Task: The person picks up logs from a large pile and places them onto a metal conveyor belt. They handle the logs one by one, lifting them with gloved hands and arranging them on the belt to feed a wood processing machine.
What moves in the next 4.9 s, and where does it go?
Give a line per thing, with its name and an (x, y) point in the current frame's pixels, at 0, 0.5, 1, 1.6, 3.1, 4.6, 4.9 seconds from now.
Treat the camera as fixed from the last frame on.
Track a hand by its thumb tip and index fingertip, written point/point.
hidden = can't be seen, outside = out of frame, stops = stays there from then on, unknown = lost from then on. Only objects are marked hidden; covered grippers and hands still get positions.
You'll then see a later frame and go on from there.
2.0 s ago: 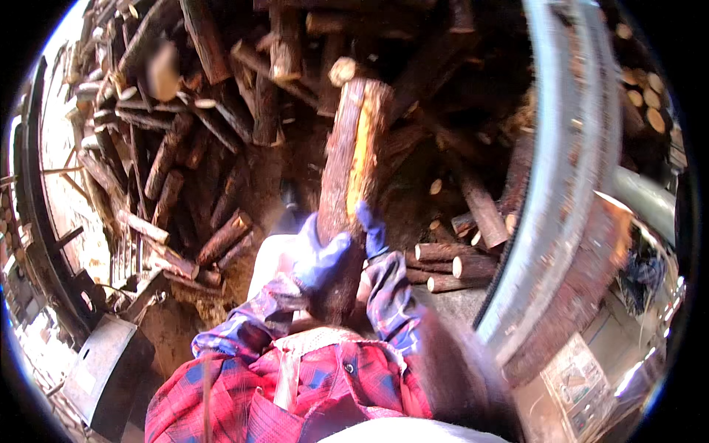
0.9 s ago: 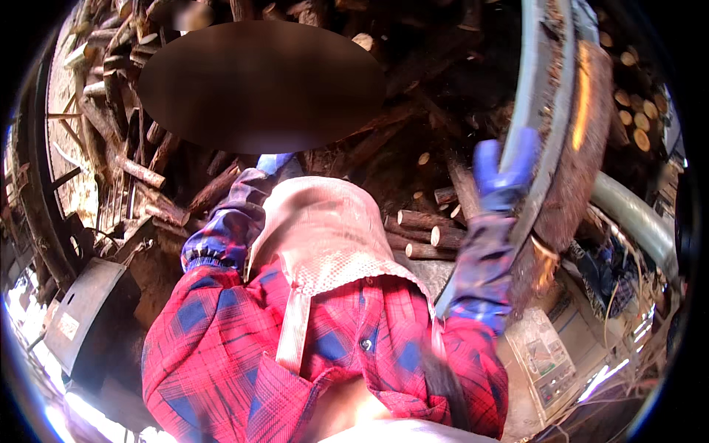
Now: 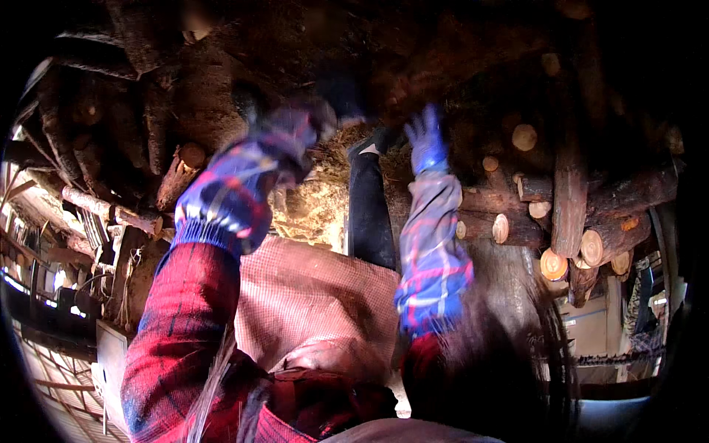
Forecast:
knotty log with peeling bark: (454, 61) (434, 393) hidden hidden hidden outside hidden
left hand: (375, 129)/(369, 108) (348, 345)/(361, 339) unknown
right hand: (431, 110)/(426, 102) (491, 326)/(409, 318) unknown

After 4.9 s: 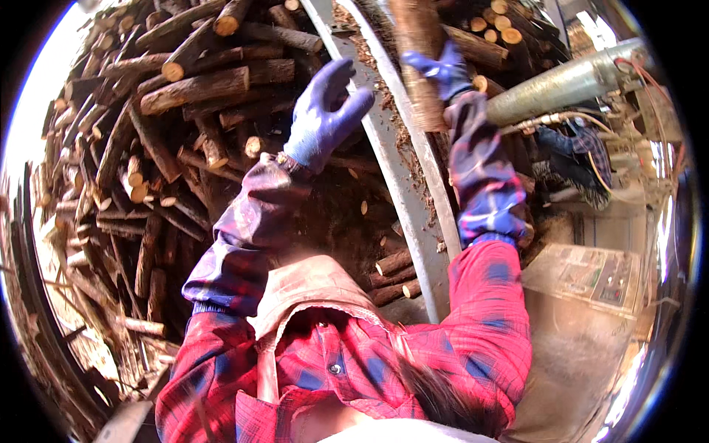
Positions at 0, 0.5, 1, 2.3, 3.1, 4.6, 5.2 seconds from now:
brown log: (419, 50) (397, 67) hidden (473, 207) hidden hidden hidden
reddish-brown log: hidden hidden (355, 161) (277, 60) (406, 54) (448, 152) (448, 152)
thick reddish log: (196, 90) (196, 90) (196, 90) (196, 90) (196, 90) (232, 97) (392, 30)
left hand: (364, 98)/(343, 69) (209, 269)/(212, 272) (223, 265)/(227, 269) (270, 77)/(276, 68) (238, 232)/(240, 238) (220, 112)/(222, 107) (254, 132)/(242, 125)
right hand: (409, 59)/(436, 26) (425, 132)/(448, 106) (334, 169)/(339, 177) (303, 136)/(305, 102) (432, 116)/(452, 93) (240, 137)/(237, 132) (409, 74)/(435, 50)

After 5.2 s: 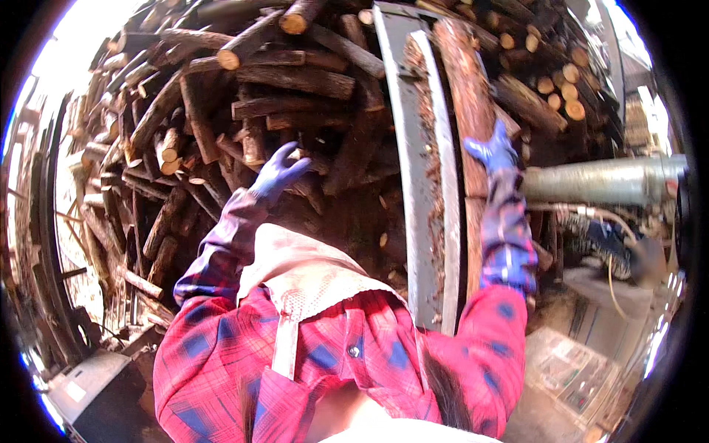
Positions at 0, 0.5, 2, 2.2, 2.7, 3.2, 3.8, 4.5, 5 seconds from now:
thick reddish log: (468, 100) (478, 215) (478, 215) (478, 215) (478, 215) hidden hidden hidden hidden
thick dark-barked log: (297, 80) (297, 80) (278, 127) (287, 162) (467, 95) (475, 115) (484, 200) stops
thick grey-brown log: (253, 39) (253, 39) (253, 39) (253, 39) (253, 39) (253, 39) (259, 36) (238, 65) (285, 90)
left hand: (308, 163)/(297, 147) (262, 95)/(264, 100) (238, 115)/(251, 125) (266, 127)/(279, 133) (442, 58)/(436, 43) (246, 170)/(245, 177) (247, 65)/(238, 55) (237, 107)/(241, 105) (266, 84)/(290, 90)
right hand: (470, 145)/(501, 125) (382, 87)/(401, 59) (278, 134)/(275, 138) (283, 169)/(291, 159) (465, 92)/(474, 76) (475, 149)/(501, 126) (302, 173)/(325, 152) (255, 96)/(244, 105) (290, 143)/(302, 124)

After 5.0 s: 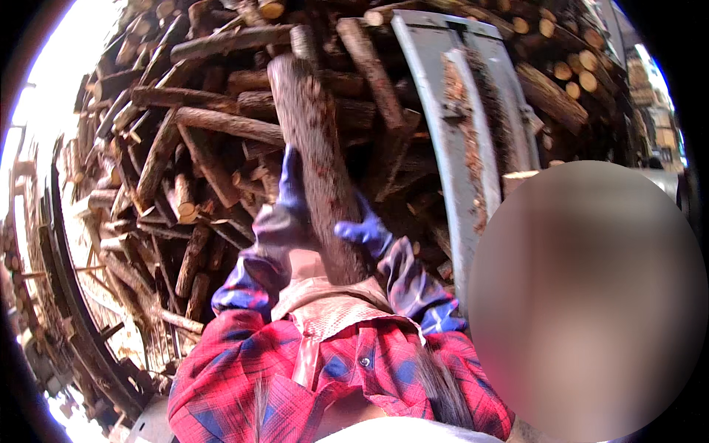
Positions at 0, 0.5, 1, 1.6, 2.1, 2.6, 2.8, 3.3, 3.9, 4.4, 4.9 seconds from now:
thick grey-brown log: (321, 166) (508, 105) (465, 123) (465, 123) (465, 123) (465, 123) (465, 123) (465, 123) (465, 123) hidden hidden
slender scaly log: (302, 44) (302, 44) (302, 44) (316, 89) (236, 106) stops
long slender brown log: (227, 124) (227, 124) (227, 124) (244, 121) (208, 148) (208, 148) (208, 148) hidden hidden hidden hidden
curved rough-barked log: hidden (301, 108) (301, 108) (301, 108) (301, 108) (316, 120) (318, 136) (275, 189) (477, 143) (506, 131) (522, 280)
left hand: (290, 148)/(318, 144) (352, 171)/(336, 155) (270, 196)/(271, 203) (249, 110)/(247, 120) (182, 87)/(183, 88) (273, 156)/(275, 153) (283, 143)/(293, 145) (243, 169)/(257, 163) (483, 109)/(484, 101) (304, 179)/(303, 180) (347, 126)/(353, 128)
right hand: (339, 227)/(342, 189) (508, 138)/(529, 108) (400, 138)/(415, 116) (317, 139)/(341, 125) (257, 126)/(270, 108) (384, 108)/(381, 113) (378, 136)/(372, 144) (302, 198)/(295, 196) (490, 226)/(507, 174) (511, 209)/(544, 175) (420, 142)/(426, 108)

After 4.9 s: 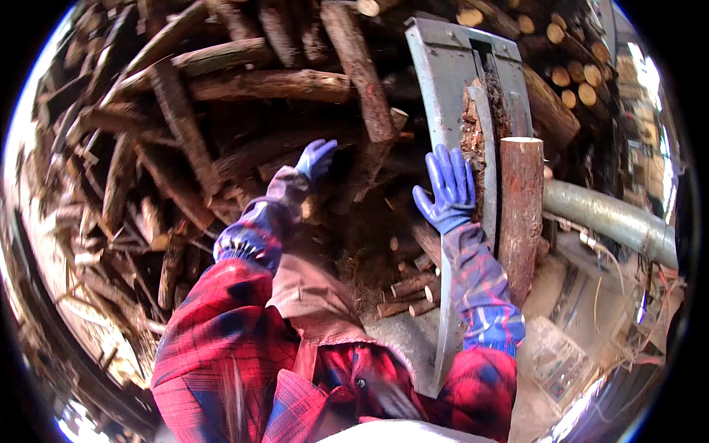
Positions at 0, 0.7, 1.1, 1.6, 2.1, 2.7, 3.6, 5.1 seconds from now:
partly stripped log: (358, 69) (374, 92) (318, 162) (399, 308) (521, 324) (526, 238) hidden (501, 346)
thick rough dark log: (368, 164) (368, 164) (368, 164) (368, 164) (368, 164) (368, 164) (378, 156) (476, 218)
left hand: (330, 145)/(336, 147) (370, 99)/(378, 102) (295, 165)/(313, 172) (324, 282)/(331, 237) (500, 262)/(495, 229) (328, 220)/(301, 199) (351, 166)/(349, 174) (479, 222)/(458, 190)
right hand: (418, 191)/(430, 157) (423, 175)/(429, 153) (374, 175)/(402, 152) (389, 268)/(373, 237) (462, 313)/(478, 252) (500, 248)/(532, 226) (361, 192)/(372, 191) (455, 275)/(496, 218)

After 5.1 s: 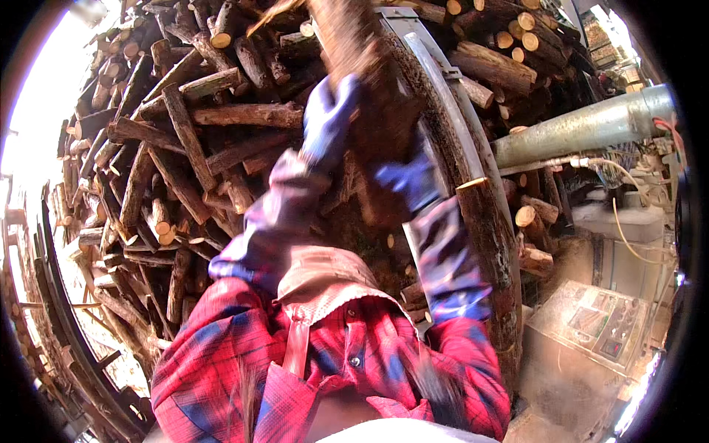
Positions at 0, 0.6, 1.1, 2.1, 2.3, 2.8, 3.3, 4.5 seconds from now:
slender scaly log: (189, 135) (189, 135) (189, 135) (189, 135) (189, 135) (189, 135) (192, 106) (257, 171)
thick rough dark log: (371, 100) (454, 139) (454, 139) (454, 139) (454, 139) hidden hidden hidden
log with jagged pale end: (300, 191) (300, 191) (301, 202) (382, 96) (459, 55) (455, 83) (487, 129) (487, 129)
left hand: (357, 87)/(350, 86) (246, 218)/(249, 224) (219, 243)/(222, 245) (359, 52)/(372, 49) (349, 106)/(357, 104) (230, 224)/(233, 226) (217, 137)/(201, 146) (283, 156)/(297, 149)
right hand: (377, 164)/(412, 110) (397, 173)/(425, 145) (305, 189)/(302, 197) (426, 169)/(425, 123) (455, 104)/(482, 65) (464, 131)/(484, 101) (383, 129)/(384, 98) (311, 218)/(307, 193)

